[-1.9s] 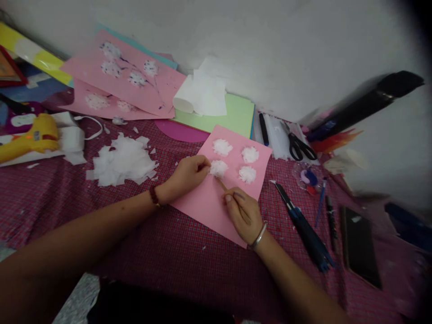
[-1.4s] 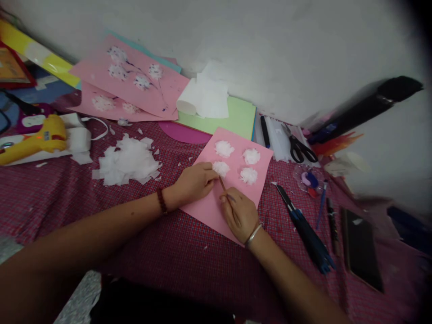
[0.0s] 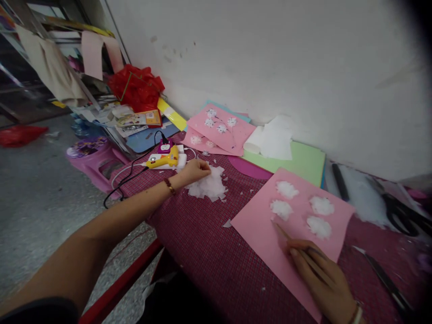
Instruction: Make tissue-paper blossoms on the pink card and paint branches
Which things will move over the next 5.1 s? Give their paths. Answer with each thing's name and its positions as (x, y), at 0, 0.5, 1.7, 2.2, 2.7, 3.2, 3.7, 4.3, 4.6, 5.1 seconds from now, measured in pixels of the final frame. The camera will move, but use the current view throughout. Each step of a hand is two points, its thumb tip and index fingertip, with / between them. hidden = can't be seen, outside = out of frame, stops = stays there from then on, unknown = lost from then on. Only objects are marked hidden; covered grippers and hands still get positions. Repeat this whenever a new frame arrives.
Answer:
thin pointed wooden stick: (302, 252) (302, 254) (299, 250) (300, 252) (301, 252) (299, 249) (305, 243) (310, 236) (312, 240) (304, 242)
left hand: (209, 173)/(208, 175) (215, 178)/(211, 173) (205, 166)/(203, 169) (217, 181)/(213, 182) (211, 171)/(209, 175) (227, 177)/(223, 179) (274, 200)/(274, 200) (275, 214)/(280, 217) (271, 210)/(276, 210) (272, 207)/(275, 206)
right hand: (293, 250)/(287, 247) (292, 252)/(286, 248) (293, 252)/(285, 248) (293, 250)/(285, 247) (293, 251)/(284, 246) (296, 251)/(288, 248) (300, 243)/(291, 240) (312, 239)/(303, 240) (314, 245)/(305, 247) (300, 241)/(291, 240)

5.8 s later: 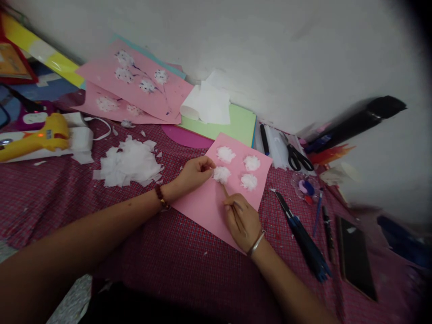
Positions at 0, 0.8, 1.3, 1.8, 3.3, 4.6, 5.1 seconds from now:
thin pointed wooden stick: (232, 205) (237, 201) (236, 200) (242, 200) (260, 188) (264, 193) (249, 193)
left hand: (212, 172)/(214, 171) (212, 173)/(214, 175) (214, 181)/(215, 182) (213, 180)/(213, 183) unknown
right hand: (230, 208)/(223, 207) (235, 204)/(229, 206) (232, 200)/(226, 201) (242, 204)/(235, 208) (262, 187)/(256, 189) (267, 189)/(258, 195) (251, 202)/(240, 200)

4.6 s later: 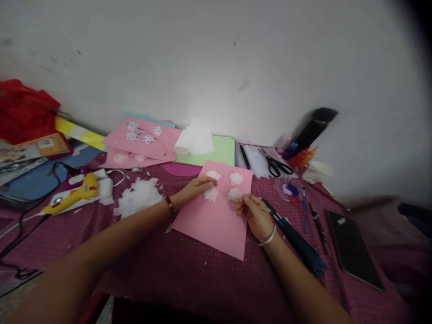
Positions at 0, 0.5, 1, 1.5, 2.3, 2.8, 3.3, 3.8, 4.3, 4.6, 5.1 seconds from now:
thin pointed wooden stick: (243, 202) (219, 201) (218, 231) (192, 253) (192, 300) outside outside outside outside outside outside
blue and black utility knife: (295, 238) (295, 238) (295, 238) (295, 238) (284, 227) (233, 316) (240, 298) (247, 285) (256, 302) (244, 303) (257, 300)
left hand: (213, 185)/(217, 186) (204, 214)/(211, 219) (185, 244)/(192, 249) (192, 241)/(199, 249) (203, 294)/(213, 279) outside outside outside outside outside outside/(223, 318)
right hand: (244, 197)/(240, 204) (220, 207)/(216, 208) (226, 227)/(227, 237) (186, 279)/(183, 272) (286, 236)/(288, 228) outside/(225, 301) (256, 308)/(236, 277) (261, 302)/(245, 271) (266, 317)/(249, 281) (256, 314)/(238, 283) (260, 311)/(249, 280)

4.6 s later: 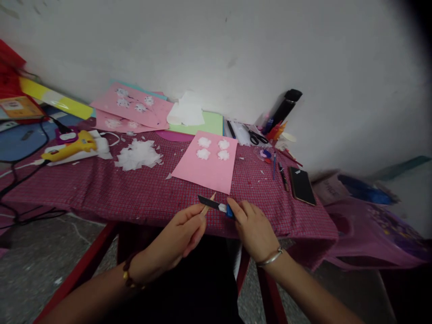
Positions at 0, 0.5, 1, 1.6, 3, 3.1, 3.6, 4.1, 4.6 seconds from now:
thin pointed wooden stick: (203, 213) (203, 214) (204, 216) (207, 214) (205, 221) (208, 224) (204, 222) (205, 227) (204, 221)
blue and black utility knife: (230, 211) (239, 206) (235, 220) (236, 224) (238, 225) (243, 215) (242, 221) (248, 211) (240, 223)
left hand: (207, 216)/(202, 229) (208, 216)/(216, 212) (206, 220)/(216, 211) (207, 218)/(213, 226) (206, 224)/(214, 234) (206, 226)/(215, 236) (206, 228)/(204, 242) (205, 228)/(204, 241) (197, 231)/(211, 219)
right hand: (238, 217)/(226, 200) (241, 212)/(234, 197) (236, 222)/(239, 229) (237, 229)/(234, 226) (238, 230)/(241, 239) (242, 221)/(245, 232) (242, 227)/(241, 229) (246, 221)/(246, 224) (238, 227)/(236, 228)

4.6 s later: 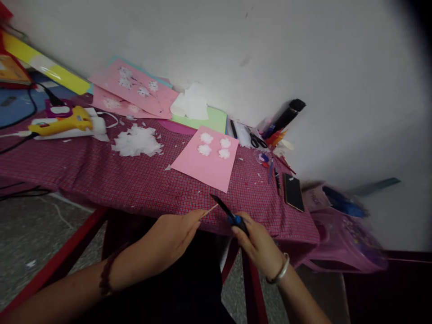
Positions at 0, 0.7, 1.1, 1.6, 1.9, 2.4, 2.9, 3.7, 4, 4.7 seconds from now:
thin pointed wooden stick: (203, 216) (206, 213) (204, 214) (204, 213) (203, 211) (206, 214) (206, 225) (202, 207) (202, 207) (201, 224)
blue and black utility knife: (238, 221) (248, 208) (233, 217) (235, 212) (235, 207) (256, 180) (261, 187) stops
left hand: (196, 225)/(209, 215) (201, 223)/(214, 214) (197, 221)/(209, 213) (200, 217)/(209, 209) (200, 214)/(208, 206) (207, 216)/(215, 222) (203, 230)/(214, 244) (179, 209)/(204, 200) (183, 213)/(203, 202) (199, 226)/(204, 242)
right hand: (234, 224)/(231, 225) (245, 214)/(243, 212) (232, 222)/(229, 214) (240, 217)/(234, 204) (241, 212)/(233, 200) (256, 186)/(259, 180) (227, 216)/(231, 228) (239, 186)/(242, 201) (232, 193)/(232, 212) (226, 209)/(219, 217)

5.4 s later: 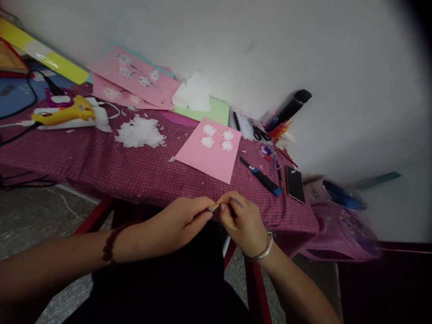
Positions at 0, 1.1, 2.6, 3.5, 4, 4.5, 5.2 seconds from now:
thin pointed wooden stick: (210, 210) (212, 205) (209, 210) (207, 208) (195, 171) (179, 156) (250, 167)
left hand: (211, 215)/(214, 223) (195, 213)/(207, 204) (211, 216)/(202, 228) (210, 210)/(204, 221) (178, 173)/(192, 177) (201, 149)/(198, 162) (236, 150)/(232, 151)
right hand: (224, 204)/(217, 209) (220, 204)/(217, 211) (221, 201)/(221, 216) (223, 203)/(218, 207) (204, 170)/(199, 176) (203, 146)/(201, 157) (242, 171)/(233, 178)

